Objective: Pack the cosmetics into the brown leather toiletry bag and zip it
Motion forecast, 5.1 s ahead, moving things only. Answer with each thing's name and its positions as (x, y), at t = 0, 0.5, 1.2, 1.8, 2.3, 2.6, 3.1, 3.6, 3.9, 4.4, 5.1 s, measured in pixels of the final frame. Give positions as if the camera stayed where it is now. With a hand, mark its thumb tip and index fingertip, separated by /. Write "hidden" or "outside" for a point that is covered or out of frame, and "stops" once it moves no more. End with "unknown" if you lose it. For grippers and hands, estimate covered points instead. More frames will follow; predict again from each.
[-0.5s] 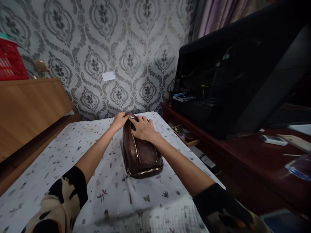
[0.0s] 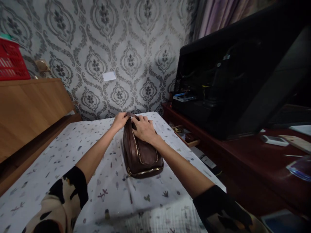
left hand: (129, 116)/(129, 118) (129, 116)/(130, 118) (129, 118)/(130, 120) (144, 116)/(142, 118) (144, 116)/(142, 119) (144, 118)/(142, 121) (130, 119)/(131, 118) (130, 118)/(131, 120) (131, 121)/(131, 124) (144, 124)/(145, 119) (148, 118)/(143, 122)
right hand: (131, 128)/(132, 122) (130, 126)/(130, 123) (133, 131)/(132, 126) (140, 140)/(139, 131) (139, 140)/(139, 130) (139, 141)/(139, 130) (138, 143)/(140, 132) (139, 146)/(139, 136) (138, 146)/(139, 136) (141, 151)/(151, 135) (140, 150)/(147, 136)

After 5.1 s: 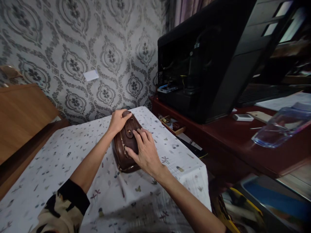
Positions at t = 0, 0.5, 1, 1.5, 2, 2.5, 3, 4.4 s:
left hand: (131, 113)/(128, 118) (133, 127)/(132, 121) (129, 129)/(131, 122) (128, 129)/(130, 122) (123, 121)/(123, 121) (116, 120)/(116, 118) (117, 119)/(114, 124) (134, 117)/(131, 121)
right hand: (126, 146)/(132, 131) (133, 144)/(134, 131) (131, 145)/(134, 132) (127, 135)/(135, 127) (126, 144)/(135, 128) (122, 149)/(134, 132) (122, 150)/(133, 132) (133, 149)/(138, 135)

